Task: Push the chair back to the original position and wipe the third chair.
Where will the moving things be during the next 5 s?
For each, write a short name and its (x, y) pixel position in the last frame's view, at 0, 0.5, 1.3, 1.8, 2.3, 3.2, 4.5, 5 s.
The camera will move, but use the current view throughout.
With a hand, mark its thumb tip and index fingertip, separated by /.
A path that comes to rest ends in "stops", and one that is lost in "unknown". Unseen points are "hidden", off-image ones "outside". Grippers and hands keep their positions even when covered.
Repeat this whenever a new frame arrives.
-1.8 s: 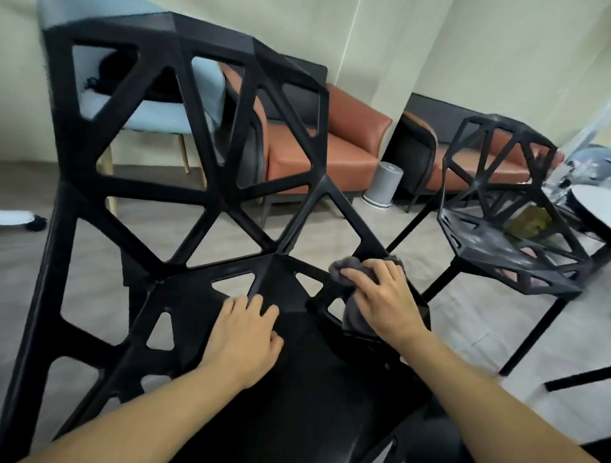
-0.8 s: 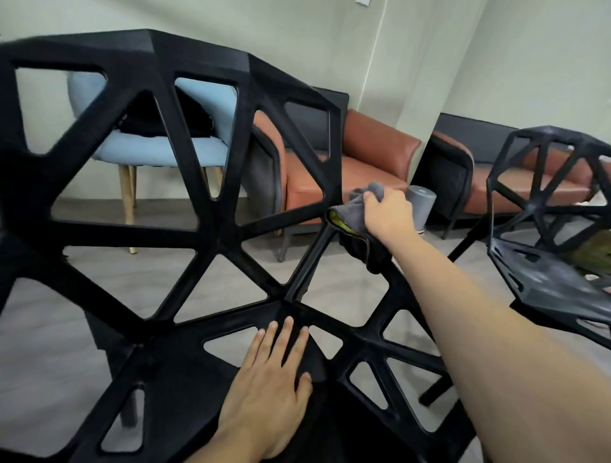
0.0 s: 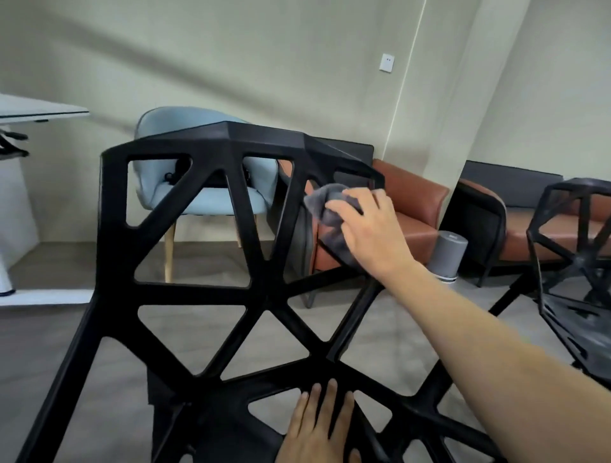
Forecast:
gray and yellow cleaning cloth: (331, 215) (351, 213) (361, 334) (381, 251) (268, 290) (246, 347) (404, 309) outside
left hand: outside/(339, 420) (357, 437)/(350, 380) (359, 442)/(350, 385) (358, 439)/(351, 383) (357, 438)/(349, 384) outside/(309, 428) outside/(348, 414) outside/(346, 417)
right hand: (350, 218)/(336, 199) (357, 221)/(358, 190) (358, 352)/(360, 333) (380, 258)/(396, 233) (285, 295)/(260, 274) (262, 375)/(235, 366) (402, 301)/(415, 293) (556, 460)/outside

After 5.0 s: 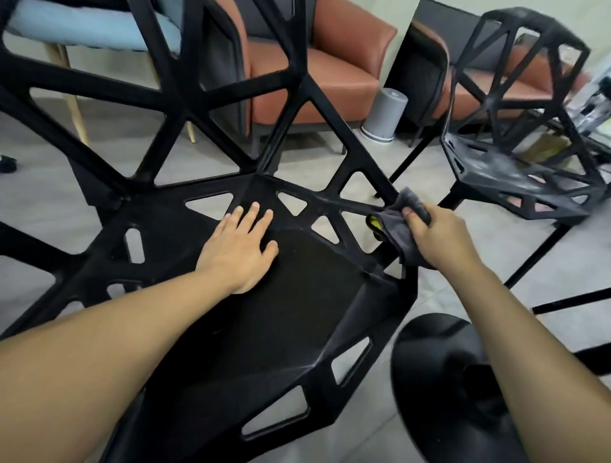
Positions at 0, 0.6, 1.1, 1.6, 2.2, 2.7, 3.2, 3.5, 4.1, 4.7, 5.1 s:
gray and yellow cleaning cloth: (399, 227) (287, 200) (322, 212) (314, 248) (288, 196) (273, 181) (346, 214) (386, 229) (318, 299) (223, 267) (255, 244)
left hand: (273, 237)/(268, 205) (273, 236)/(268, 204) (271, 236)/(255, 202) (253, 228)/(241, 202) (258, 231)/(243, 203) (259, 228)/(244, 198) (265, 230)/(249, 202) (264, 230)/(248, 204) (260, 229)/(248, 206) (218, 388)/(195, 349) (169, 401)/(203, 324)
right hand: (408, 209)/(408, 218) (293, 210)/(296, 203) (330, 215)/(332, 215) (314, 262)/(310, 249) (286, 195)/(277, 186) (279, 189)/(273, 180) (356, 223)/(359, 219) (394, 231)/(402, 228) (312, 303)/(310, 288) (203, 296)/(203, 276) (232, 259)/(244, 233)

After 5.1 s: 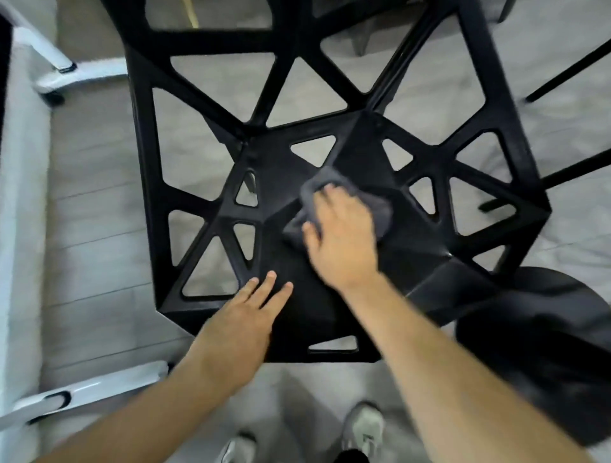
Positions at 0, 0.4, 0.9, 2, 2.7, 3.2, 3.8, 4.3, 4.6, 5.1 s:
gray and yellow cleaning cloth: (336, 208) (380, 200) (290, 271) (275, 163) (345, 262) (311, 251) (276, 305) (440, 312) (309, 353) (221, 350)
left hand: (264, 322)/(287, 275) (205, 294)/(201, 249) (214, 292)/(206, 241) (211, 271)/(209, 248) (213, 264)/(213, 240) (214, 267)/(212, 242) (215, 266)/(212, 241) (212, 262)/(215, 241) (209, 260)/(215, 242) (179, 274)/(204, 249)
right hand: (313, 222)/(328, 194) (352, 211)/(370, 181) (276, 287)/(287, 251) (254, 163)/(271, 140) (332, 273)/(343, 242) (294, 266)/(301, 236) (257, 327)/(263, 293) (442, 313)/(456, 326) (311, 356)/(325, 358) (229, 334)/(218, 334)

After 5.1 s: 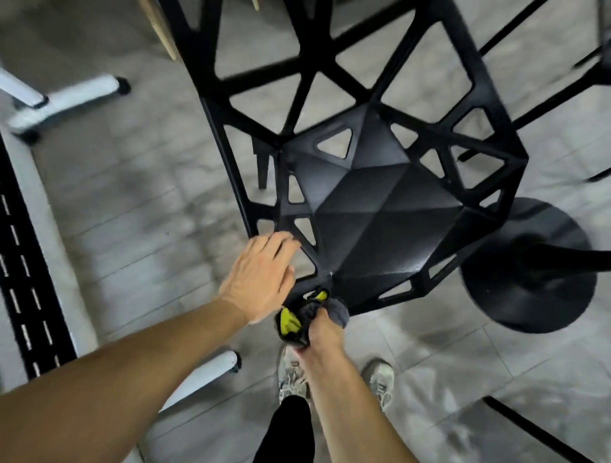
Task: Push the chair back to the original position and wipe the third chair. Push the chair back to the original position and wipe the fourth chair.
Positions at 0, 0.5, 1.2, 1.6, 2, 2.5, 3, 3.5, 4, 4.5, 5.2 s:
gray and yellow cleaning cloth: (310, 317) (314, 245) (274, 240) (387, 272) (503, 291) hidden hidden outside (260, 145) (243, 237) outside
black lattice chair: (339, 134) (339, 134) (344, 127) (345, 124) (383, 144) stops
left hand: (287, 265)/(291, 243) outside outside (189, 121)/outside (231, 213)/(242, 113) outside outside outside outside (211, 19)/(269, 41) outside
right hand: (311, 304)/(304, 306) (295, 264)/(323, 231) (266, 264)/(279, 225) (388, 308)/(386, 263) (487, 358)/(521, 267) unknown

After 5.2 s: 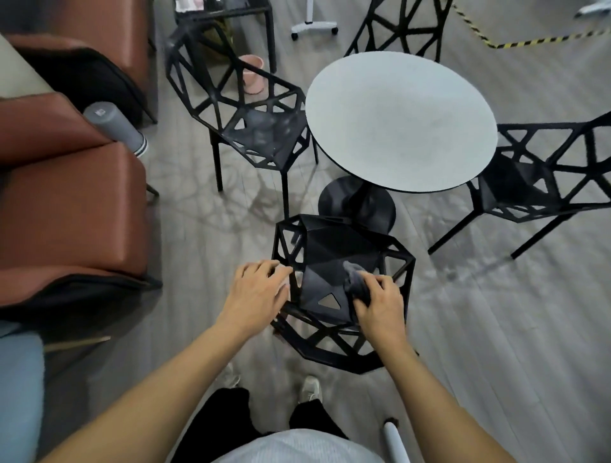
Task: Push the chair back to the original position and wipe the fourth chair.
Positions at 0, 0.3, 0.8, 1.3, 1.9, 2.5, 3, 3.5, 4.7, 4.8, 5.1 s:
gray and yellow cleaning cloth: (356, 283) (294, 220) (220, 146) (238, 108) (250, 118) (274, 143) (273, 152) (246, 149) (245, 159) (241, 166) (225, 186)
dusty black lattice chair: (243, 115) (243, 115) (243, 115) (243, 115) (243, 115) (245, 122) (248, 119) (240, 106) (246, 100) (252, 104) (268, 122)
left hand: (284, 285)/(286, 273) (226, 234)/(231, 224) (150, 157)/(161, 151) (174, 89)/(182, 89) (210, 127)/(221, 122) (247, 166)/(247, 161) (241, 161)/(244, 165) (194, 139)/(197, 136) (197, 139)/(202, 129) (196, 136)/(202, 129) (197, 136)/(204, 134)
right hand: (356, 300)/(358, 276) (301, 242)/(298, 211) (223, 162)/(223, 137) (238, 122)/(240, 102) (247, 124)/(254, 114) (273, 149)/(279, 139) (271, 160)/(277, 148) (244, 151)/(250, 144) (250, 145)/(248, 148) (246, 151)/(248, 154) (233, 169)/(234, 177)

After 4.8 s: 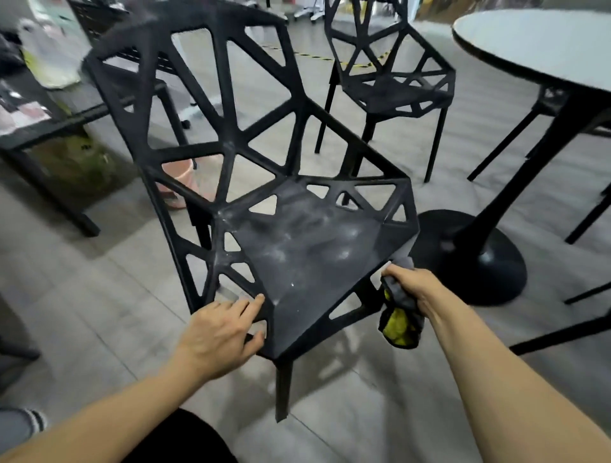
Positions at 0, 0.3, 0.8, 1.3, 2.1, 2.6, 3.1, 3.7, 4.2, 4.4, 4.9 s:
gray and yellow cleaning cloth: (399, 310) (429, 386) outside outside outside (341, 27) (465, 27) (381, 25) (320, 26) (347, 17) (465, 32)
dusty black lattice chair: (267, 199) (327, 207) (350, 239) (360, 257) (359, 239) stops
left hand: (262, 325)/(255, 298) (275, 322)/(272, 306) (268, 376)/(259, 354) (257, 417)/(252, 388) (269, 92)/(268, 69) (306, 35)/(300, 54) (306, 34)/(299, 55) (299, 35)/(295, 58) (298, 43)/(296, 58) (298, 37)/(290, 59) (298, 37)/(295, 57)
right hand: (381, 274)/(386, 277) (415, 333)/(422, 347) (420, 427)/(434, 461) outside outside (334, 23)/(341, 19) (457, 37)/(465, 37) (376, 12)/(384, 7) (319, 17)/(333, 12) (345, 23)/(354, 13) (461, 26)/(479, 31)

